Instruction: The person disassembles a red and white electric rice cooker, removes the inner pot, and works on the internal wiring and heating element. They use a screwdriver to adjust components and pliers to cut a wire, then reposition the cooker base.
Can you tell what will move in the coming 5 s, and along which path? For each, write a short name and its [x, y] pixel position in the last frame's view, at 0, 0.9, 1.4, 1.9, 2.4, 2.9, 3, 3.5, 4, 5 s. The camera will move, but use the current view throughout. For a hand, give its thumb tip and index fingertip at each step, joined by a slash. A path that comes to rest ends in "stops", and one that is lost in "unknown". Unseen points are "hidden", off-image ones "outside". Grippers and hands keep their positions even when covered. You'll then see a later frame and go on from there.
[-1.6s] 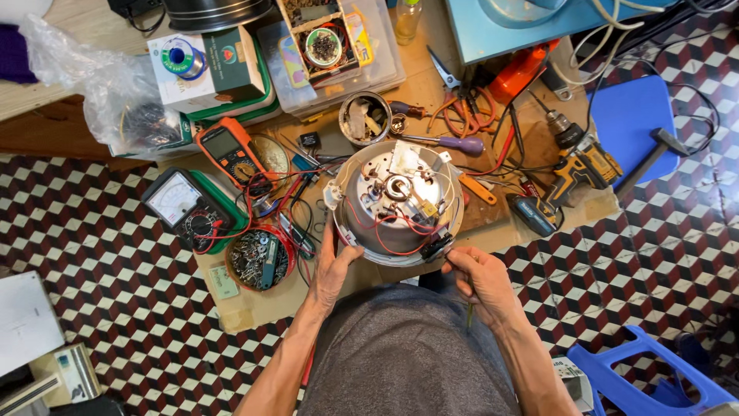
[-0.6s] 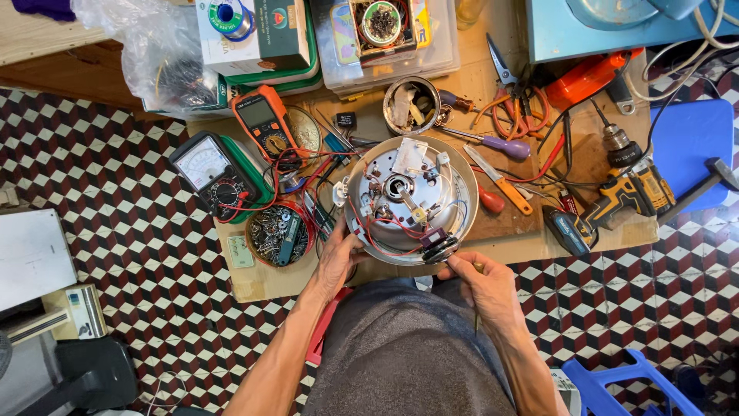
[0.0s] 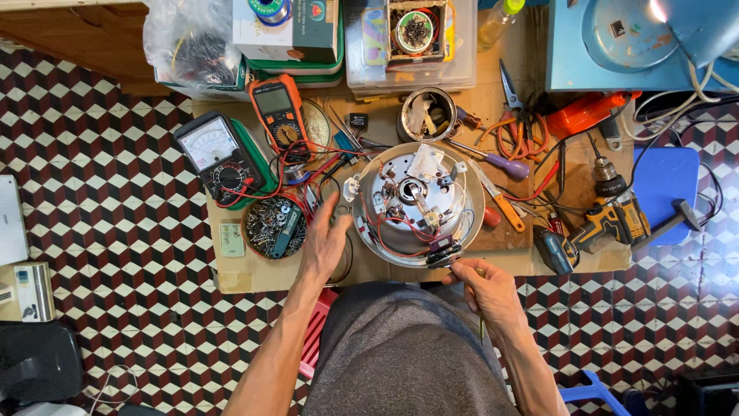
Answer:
round metal rice cooker base with wiring: [418, 205] [416, 204] [413, 207] [410, 211] [408, 231] [421, 246] [421, 250] [420, 245] [413, 228] [412, 213]
thin yellowish metal hand tool: [482, 312] [494, 310] [497, 298] [516, 291] [516, 259] [505, 221] hidden hidden hidden hidden
left hand: [351, 215]/[343, 187] [401, 221]/[412, 184] [402, 221]/[415, 191] [403, 221]/[416, 193] [393, 224]/[380, 186] [452, 298]/[410, 282] [453, 292]/[408, 282] [436, 269]/[413, 273] [453, 277]/[377, 292] [437, 254]/[371, 211]
right hand: [458, 264]/[452, 270] [475, 255]/[468, 255] [480, 245]/[476, 246] [503, 238]/[501, 236] [493, 217]/[496, 208] [489, 201]/[483, 193] [488, 200]/[487, 186] [464, 206]/[457, 185] [459, 198]/[450, 192] [408, 278]/[405, 268]

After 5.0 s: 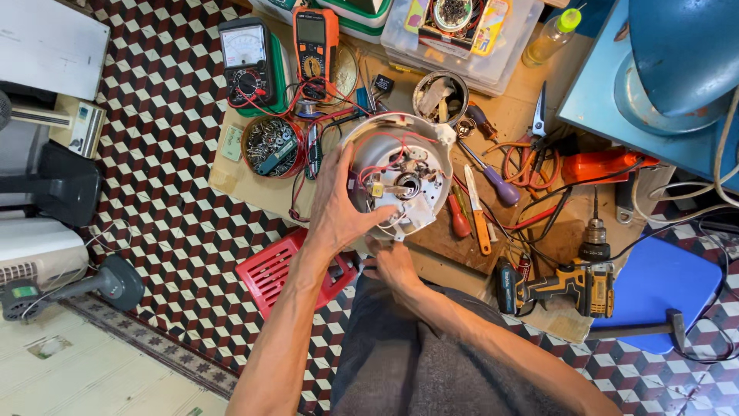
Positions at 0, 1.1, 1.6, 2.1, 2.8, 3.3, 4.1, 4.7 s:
left hand: [391, 213]/[346, 141] [389, 180]/[389, 137] [391, 181]/[393, 141] [393, 186]/[389, 137] [392, 181]/[388, 156] [391, 178]/[391, 158] [349, 187]/[337, 159] [359, 186]/[334, 147]
right hand: [370, 239]/[376, 235] [409, 182]/[412, 171] [410, 183]/[411, 169] [413, 185]/[418, 173] [412, 187]/[418, 175] [416, 187]/[420, 169] [408, 190]/[413, 174] [412, 194]/[414, 179]

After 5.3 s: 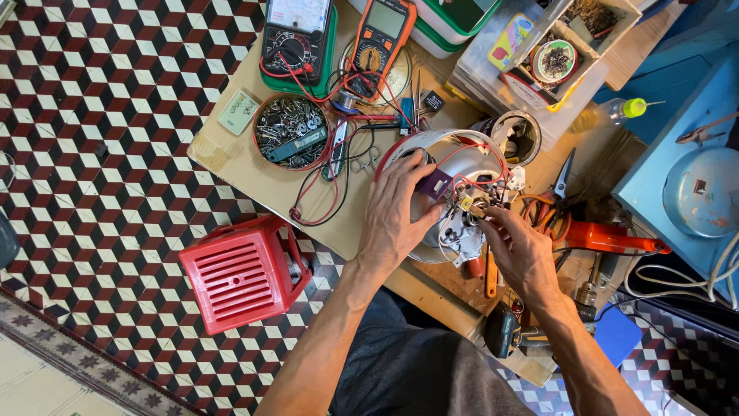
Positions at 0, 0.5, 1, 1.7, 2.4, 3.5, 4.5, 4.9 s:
round metal rice cooker base with wiring: [445, 195] [438, 198] [434, 199] [434, 199] [434, 199] [434, 199] [412, 204] [409, 205]
orange-handled pliers: [542, 215] [542, 215] [542, 215] [542, 215] [571, 209] [372, 258] [349, 239] [346, 232]
left hand: [440, 211]/[430, 164] [440, 211]/[437, 169] [443, 207]/[437, 180] [435, 273]/[399, 232] [469, 285]/[459, 257] [350, 198]/[331, 216] [384, 215]/[396, 186] [380, 214]/[390, 186]
right hand: [483, 228]/[488, 211] [572, 236]/[572, 224] [503, 261]/[509, 246] [559, 219]/[578, 225] [575, 225]/[583, 223] [376, 255]/[354, 226] [357, 233]/[333, 213] [358, 223]/[338, 208]

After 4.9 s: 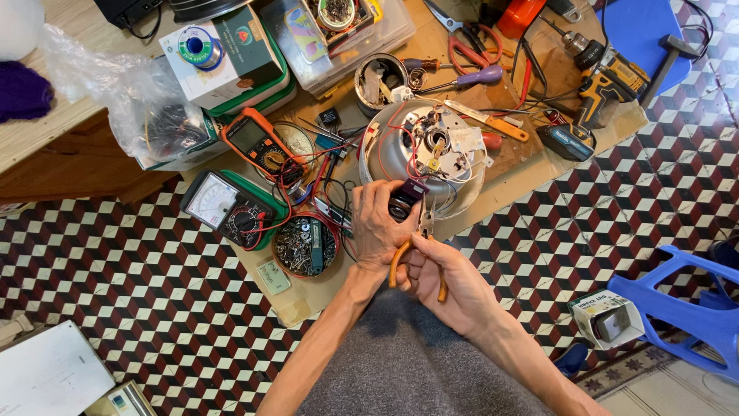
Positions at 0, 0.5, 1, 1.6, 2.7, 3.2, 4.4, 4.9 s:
round metal rice cooker base with wiring: [421, 161] [422, 161] [415, 164] [421, 166] [415, 164] [418, 170] [421, 175] [413, 176]
orange-handled pliers: [420, 245] [415, 245] [432, 241] [437, 222] [424, 216] [423, 218] [419, 215] [412, 220]
left hand: [418, 204]/[399, 185] [420, 208]/[399, 185] [423, 207]/[403, 184] [424, 200]/[411, 180] [401, 179]/[411, 180] [401, 184]/[412, 179] [398, 179]/[412, 186] [388, 189]/[407, 188]
right hand: [419, 234]/[398, 244] [412, 233]/[394, 246] [436, 229]/[411, 241] [438, 208]/[419, 219] [430, 203]/[409, 213] [426, 201]/[401, 210] [424, 187]/[397, 197] [419, 195]/[393, 199]

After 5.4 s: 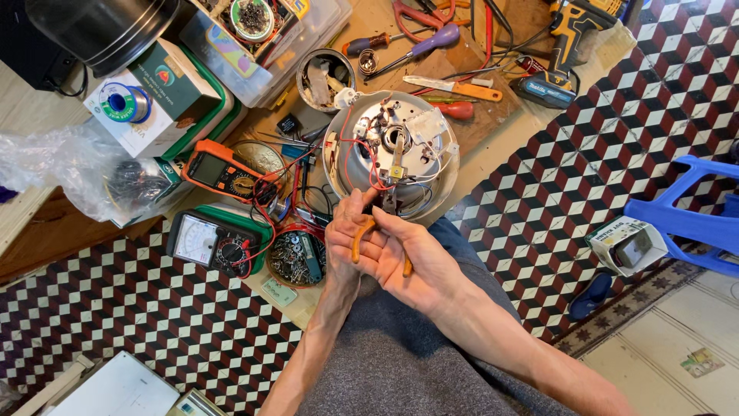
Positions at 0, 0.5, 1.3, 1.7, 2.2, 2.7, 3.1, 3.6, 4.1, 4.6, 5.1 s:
orange-handled pliers: [386, 223] [373, 217] [369, 218] [368, 217] [365, 214] [360, 210] [354, 204] [347, 201] stops
right hand: [382, 207]/[359, 213] [378, 208]/[348, 218] [381, 212]/[353, 223] [381, 210]/[352, 220] [381, 212]/[354, 223] [381, 212]/[354, 224] [381, 212]/[353, 226] [381, 212]/[352, 225] [379, 210]/[352, 227] [379, 212]/[363, 233] [382, 213]/[361, 231]

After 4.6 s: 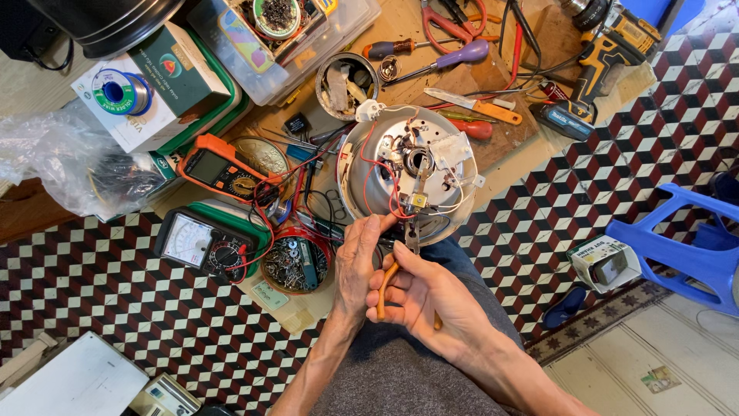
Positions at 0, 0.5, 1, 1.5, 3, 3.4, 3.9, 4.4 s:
round metal rice cooker base with wiring: [408, 176] [409, 175] [411, 176] [410, 176] [445, 181] [440, 168] [445, 161] [445, 159]
orange-handled pliers: [410, 260] [411, 260] [411, 257] [414, 257] outside stops
left hand: [370, 223]/[393, 216] [379, 233]/[392, 213] [374, 223]/[398, 215] [375, 224]/[397, 218] [427, 230]/[390, 220] [423, 235]/[397, 217] stops
right hand: [404, 244]/[385, 264] [407, 245]/[381, 261] [407, 243]/[388, 262] [407, 243]/[388, 264] [514, 79]/[519, 69] [500, 83]/[484, 76] [487, 78]/[468, 77] [484, 80]/[465, 73]

